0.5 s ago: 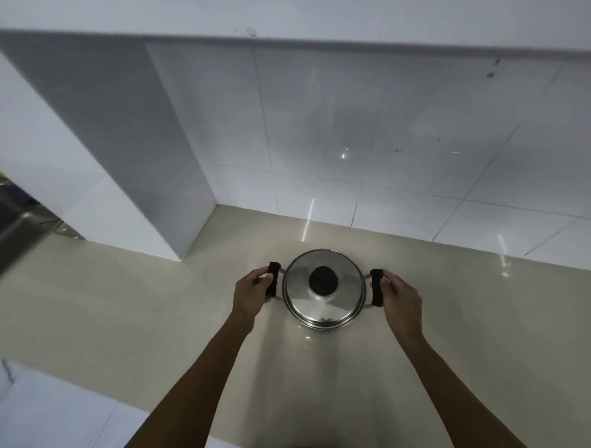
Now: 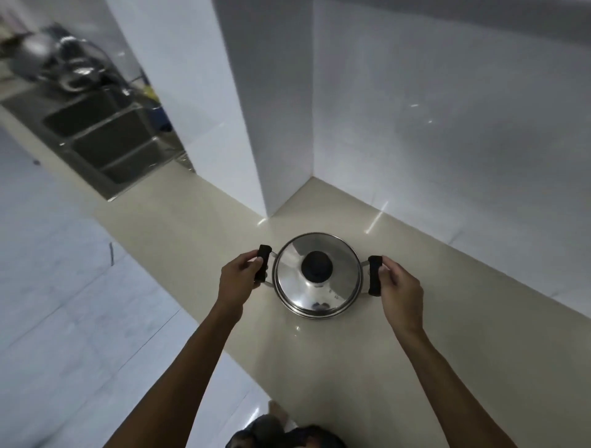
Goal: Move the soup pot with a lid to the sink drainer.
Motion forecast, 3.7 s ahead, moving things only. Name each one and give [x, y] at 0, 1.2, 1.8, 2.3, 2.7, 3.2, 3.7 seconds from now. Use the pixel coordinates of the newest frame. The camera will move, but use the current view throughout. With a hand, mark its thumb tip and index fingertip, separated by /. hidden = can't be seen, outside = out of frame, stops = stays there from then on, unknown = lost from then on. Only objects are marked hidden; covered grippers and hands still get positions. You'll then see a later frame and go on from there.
steel soup pot with lid and black handles: [318, 275] [8, 191] outside outside outside [11, 74] [11, 73]
left hand: [259, 262]/[263, 255] outside outside outside outside outside/[3, 67] outside/[5, 66]
right hand: [384, 269]/[382, 259] [65, 162]/[67, 159] outside outside/[3, 79] [26, 74]/[31, 71] [31, 76]/[36, 73] [26, 74]/[33, 73]

